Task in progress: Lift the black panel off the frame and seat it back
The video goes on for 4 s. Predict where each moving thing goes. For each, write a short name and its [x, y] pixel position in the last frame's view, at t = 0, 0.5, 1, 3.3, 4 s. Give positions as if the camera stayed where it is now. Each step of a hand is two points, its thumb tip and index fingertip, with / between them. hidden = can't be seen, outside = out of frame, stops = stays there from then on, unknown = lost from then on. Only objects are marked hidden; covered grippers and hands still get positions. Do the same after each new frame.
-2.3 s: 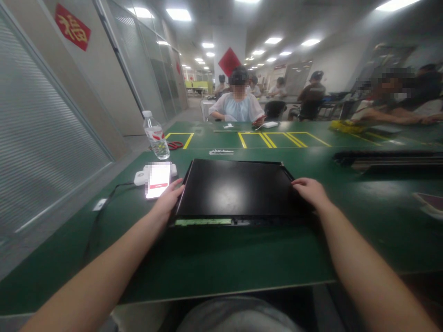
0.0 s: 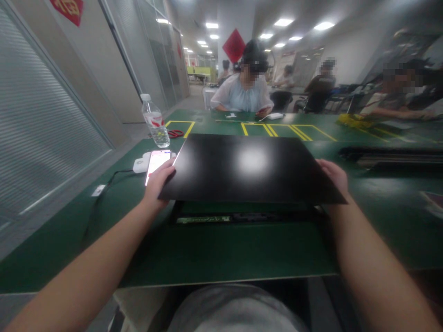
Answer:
black flat panel: [247, 166] [268, 166] [318, 158] [327, 164] [327, 161]
left hand: [174, 167]/[182, 159] [190, 174]/[197, 172] [203, 191]/[203, 180] [204, 195]/[205, 186] [203, 194]/[205, 185]

